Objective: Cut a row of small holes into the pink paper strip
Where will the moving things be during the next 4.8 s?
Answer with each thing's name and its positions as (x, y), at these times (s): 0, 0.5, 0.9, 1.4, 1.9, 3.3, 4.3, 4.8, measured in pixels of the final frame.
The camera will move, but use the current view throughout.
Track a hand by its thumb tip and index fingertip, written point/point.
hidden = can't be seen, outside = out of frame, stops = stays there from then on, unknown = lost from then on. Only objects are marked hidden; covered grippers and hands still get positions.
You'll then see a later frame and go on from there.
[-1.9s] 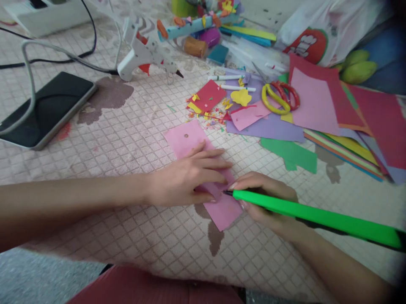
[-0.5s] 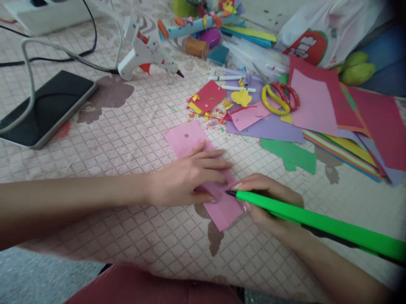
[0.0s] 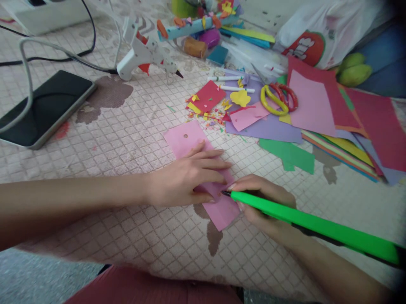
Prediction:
green and black utility knife: (311, 222) (311, 223) (315, 221) (320, 208) (317, 195) (316, 193) stops
left hand: (211, 197)/(229, 186) (211, 196)/(229, 185) (214, 199)/(228, 186) (218, 202)/(232, 175) (216, 207)/(221, 173) (175, 122)/(176, 126) (173, 109)/(171, 108) (190, 93)/(196, 89)
right hand: (239, 194)/(232, 194) (238, 193)/(231, 194) (243, 194)/(237, 192) (253, 188)/(251, 184) (257, 181)/(259, 174) (254, 178)/(255, 173) stops

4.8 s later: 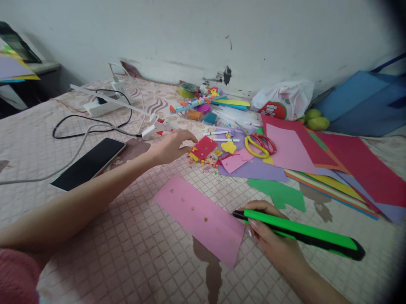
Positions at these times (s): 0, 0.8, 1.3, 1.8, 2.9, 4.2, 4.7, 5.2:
green and black utility knife: (297, 229) (296, 229) (296, 229) (297, 231) (298, 208) (287, 247) stops
left hand: (191, 148)/(195, 145) (193, 159)/(195, 160) (199, 157)/(198, 160) (195, 167)/(186, 168) outside/(221, 289) (217, 236)/(228, 224) stops
right hand: (247, 217)/(247, 212) (247, 218)/(246, 212) (247, 217)/(247, 212) (247, 218)/(245, 211) (247, 196)/(244, 187) (236, 226)/(230, 229) (234, 230)/(227, 230) (233, 227)/(227, 229)

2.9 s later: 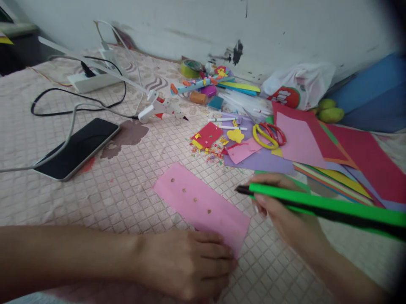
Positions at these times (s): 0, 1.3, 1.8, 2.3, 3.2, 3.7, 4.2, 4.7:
green and black utility knife: (320, 205) (305, 247) (304, 247) (301, 246) (305, 248) stops
left hand: outside/(224, 282) (221, 229)/(233, 217) stops
right hand: (257, 190)/(254, 179) (243, 220)/(238, 224) (240, 224)/(234, 224) stops

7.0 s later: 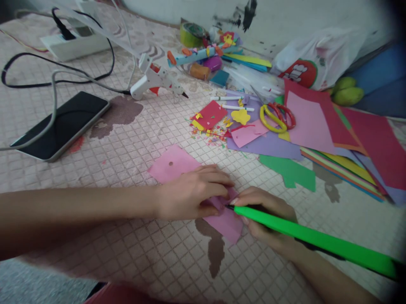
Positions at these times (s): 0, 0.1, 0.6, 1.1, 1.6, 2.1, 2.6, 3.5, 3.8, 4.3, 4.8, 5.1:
green and black utility knife: (312, 236) (313, 237) (317, 240) (330, 233) (332, 240) (304, 228) (301, 227) (319, 217) (321, 203) (310, 185) (307, 177) (315, 179)
pink paper strip with holes: (198, 193) (198, 193) (198, 192) (197, 195) (187, 194) stops
left hand: (222, 211)/(234, 201) (222, 211)/(235, 201) (222, 212)/(231, 204) (222, 214)/(232, 199) (218, 207)/(222, 190) (215, 213)/(223, 195) (215, 213)/(223, 195) (215, 214)/(220, 197) (214, 212)/(221, 195) (216, 206)/(221, 201) (217, 215)/(224, 200) (215, 213)/(225, 195)
right hand: (241, 207)/(236, 208) (241, 207)/(235, 208) (244, 207)/(239, 208) (254, 204)/(252, 205) (251, 205)/(247, 206) (236, 200)/(230, 203) (234, 202)/(228, 203) (251, 197)/(250, 190) (262, 184)/(263, 177) (261, 174)/(259, 167) (262, 169)/(261, 163) (266, 166)/(266, 159)

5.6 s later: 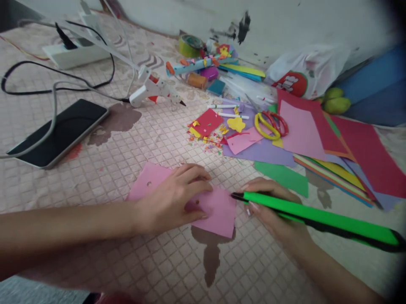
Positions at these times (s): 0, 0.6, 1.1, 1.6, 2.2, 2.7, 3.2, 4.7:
green and black utility knife: (314, 217) (291, 224) (289, 224) (291, 227) (292, 229) stops
right hand: (247, 201)/(245, 194) (231, 206)/(225, 207) (230, 207)/(224, 208) (229, 207)/(221, 207) stops

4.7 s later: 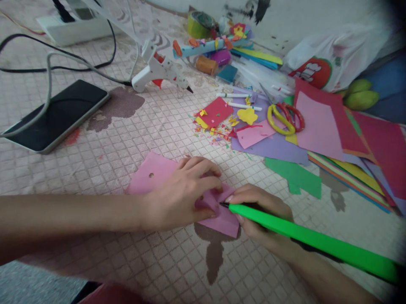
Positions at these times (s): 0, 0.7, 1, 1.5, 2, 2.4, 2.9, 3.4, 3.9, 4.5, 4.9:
green and black utility knife: (312, 237) (315, 248) (314, 248) (314, 249) (316, 250) (315, 249) (319, 248) (335, 251) (334, 248) (332, 252) (326, 251)
left hand: (215, 211)/(224, 194) (216, 211)/(222, 194) (216, 211)/(223, 194) (216, 211)/(222, 194) (216, 211)/(222, 194) (216, 212)/(223, 195) (215, 210)/(223, 194) (215, 211)/(228, 188) (219, 210)/(229, 191) (215, 206)/(235, 196) (218, 211)/(233, 194)
right hand: (234, 206)/(231, 207) (242, 209)/(235, 208) (240, 209)/(232, 207) (237, 210)/(230, 207) (240, 212)/(234, 206) (238, 210)/(232, 206) (246, 210)/(238, 205) (256, 208)/(249, 204) (251, 207)/(245, 200) (257, 207)/(249, 203) (251, 206)/(242, 200)

